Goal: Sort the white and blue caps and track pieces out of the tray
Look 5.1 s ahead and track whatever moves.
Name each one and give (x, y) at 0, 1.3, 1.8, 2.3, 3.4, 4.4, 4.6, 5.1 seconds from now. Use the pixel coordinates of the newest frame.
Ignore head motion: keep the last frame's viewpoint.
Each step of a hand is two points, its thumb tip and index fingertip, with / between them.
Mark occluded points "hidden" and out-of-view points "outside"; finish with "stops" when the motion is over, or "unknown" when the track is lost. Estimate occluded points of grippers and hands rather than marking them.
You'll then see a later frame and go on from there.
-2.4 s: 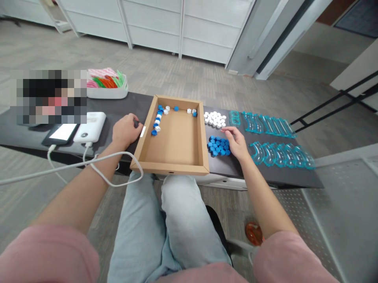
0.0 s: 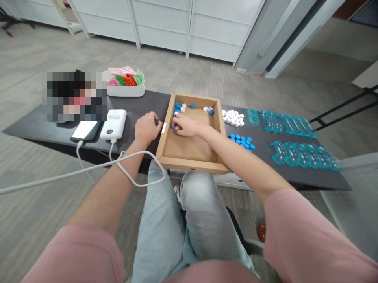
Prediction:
white cap: (176, 127) (231, 121) (237, 119) hidden hidden hidden hidden hidden
blue cap: (173, 127) (173, 127) (173, 127) (177, 132) (245, 165) hidden hidden hidden
left hand: (158, 121)/(158, 120) (156, 123)/(155, 122) (154, 120)/(154, 121) (175, 132)/(175, 128) (242, 167)/(245, 168) (225, 130)/(228, 123) (198, 116)/(202, 110) (204, 117)/(207, 116)
right hand: (176, 130)/(172, 128) (223, 125)/(222, 123) (228, 121)/(228, 120) (235, 114)/(234, 115) (229, 117)/(228, 115) (230, 119)/(229, 119) (231, 119)/(230, 119) (229, 120)/(228, 123)

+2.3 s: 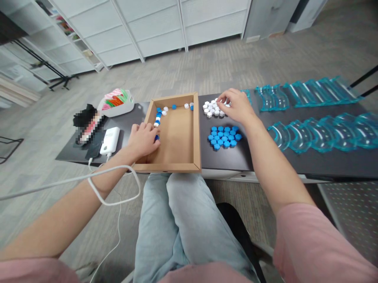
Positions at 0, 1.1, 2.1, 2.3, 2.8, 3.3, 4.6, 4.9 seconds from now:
blue cap: (157, 138) (229, 159) hidden hidden hidden hidden hidden hidden
white cap: (187, 105) (187, 105) (187, 105) (187, 105) (181, 112) (175, 119) (170, 120) (173, 122)
white cap: (191, 105) (191, 105) (191, 105) (191, 105) hidden hidden (173, 116) (178, 119)
blue cap: (192, 108) (192, 108) (192, 108) (192, 108) (190, 111) (178, 123) stops
left hand: (156, 138)/(157, 133) (229, 162)/(234, 163) (191, 128)/(192, 119) (179, 116)/(183, 109) (188, 115)/(192, 112) (181, 108)/(175, 113) (178, 118)/(177, 115) (176, 120)/(176, 113)
right hand: (216, 104)/(216, 104) (209, 108)/(209, 106) (212, 110)/(212, 110) (213, 110)/(212, 111) (210, 112)/(211, 115) (210, 115)/(210, 117) stops

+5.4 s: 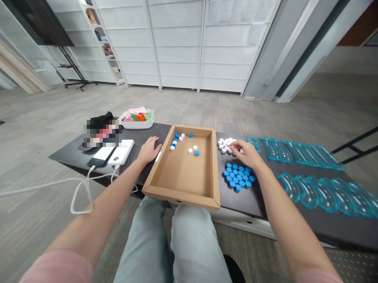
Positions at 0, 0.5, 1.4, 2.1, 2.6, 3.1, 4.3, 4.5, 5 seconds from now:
white cap: (190, 150) (190, 150) (190, 150) (190, 148) (234, 150) hidden hidden hidden hidden
white cap: (195, 147) (196, 147) (240, 152) hidden hidden hidden hidden hidden hidden
blue cap: (197, 153) (197, 153) (197, 153) (197, 153) (197, 153) (197, 153) (239, 164) hidden hidden
left hand: (163, 143)/(164, 136) (163, 145)/(164, 137) (168, 150)/(161, 137) (166, 149)/(163, 137) (166, 147)/(162, 137) (167, 146)/(160, 138) (160, 146)/(155, 140) stops
right hand: (226, 148)/(227, 151) (193, 154)/(192, 150) (242, 159)/(237, 153) (192, 150)/(189, 150) (232, 155)/(230, 154) (216, 150)/(209, 147) (235, 158)/(235, 161) (234, 158)/(228, 159) (232, 163)/(224, 165)

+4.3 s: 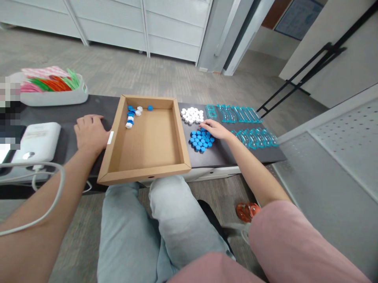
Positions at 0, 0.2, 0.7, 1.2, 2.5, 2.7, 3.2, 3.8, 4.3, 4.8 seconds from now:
blue cap: (150, 108) (150, 108) (150, 108) (150, 108) (150, 109) (150, 109) (154, 104) (159, 98) (216, 133) hidden
left hand: (111, 126)/(101, 119) (111, 126)/(100, 119) (111, 127)/(101, 119) (113, 124)/(102, 118) (133, 131)/(129, 119) (132, 130)/(128, 118) (133, 129)/(128, 118) (132, 130)/(129, 120) (125, 131)/(120, 122) (113, 120)/(117, 128)
right hand: (198, 126)/(198, 129) (197, 126)/(192, 128) (197, 129)/(190, 134) (204, 125)/(194, 130) (155, 115)/(152, 111) (151, 111)/(149, 109) (152, 111)/(150, 109) (156, 102)/(156, 99) (214, 133)/(216, 132) (218, 133)/(215, 134)

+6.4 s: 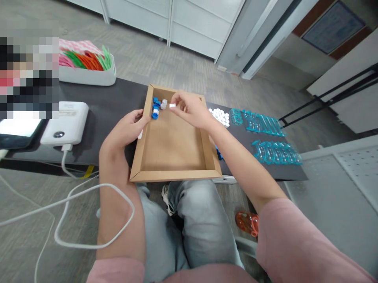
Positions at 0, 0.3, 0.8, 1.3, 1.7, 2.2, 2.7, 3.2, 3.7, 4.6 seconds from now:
white cap: (172, 105) (228, 116) (225, 123) hidden hidden hidden hidden hidden hidden hidden
blue cap: (155, 116) (155, 116) (155, 116) (155, 116) (161, 121) (160, 118) (160, 114) (160, 111) (160, 119) (159, 119)
left hand: (152, 117)/(153, 114) (152, 117)/(153, 115) (150, 117)/(151, 115) (153, 116)/(152, 114) (150, 117)/(151, 113) (151, 119)/(151, 114) (153, 119)/(150, 113) (153, 119)/(151, 113) (153, 119)/(151, 112) (150, 115)/(145, 109)
right hand: (169, 110)/(169, 105) (223, 116)/(225, 115) (218, 127)/(221, 123) (169, 122)/(167, 119) (159, 124)/(156, 122) (157, 123)/(156, 124) (156, 124)/(159, 120) (156, 115)/(162, 109) (161, 119)/(161, 115) (160, 122)/(161, 119)

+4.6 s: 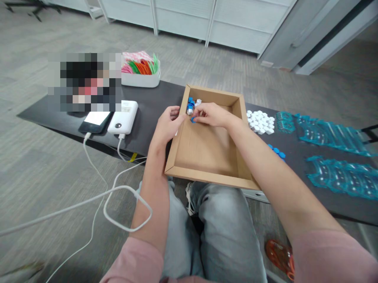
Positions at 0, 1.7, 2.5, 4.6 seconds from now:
cardboard tray: (213, 138) (206, 133) (206, 136) (197, 139)
white cap: (198, 106) (198, 106) (197, 109) (268, 132)
left hand: (185, 115)/(181, 109) (189, 117)/(180, 115) (189, 123)/(182, 114) (185, 120)/(176, 117)
right hand: (193, 122)/(194, 119) (290, 171)/(300, 160) (194, 112)/(193, 109) (264, 136)/(272, 131)

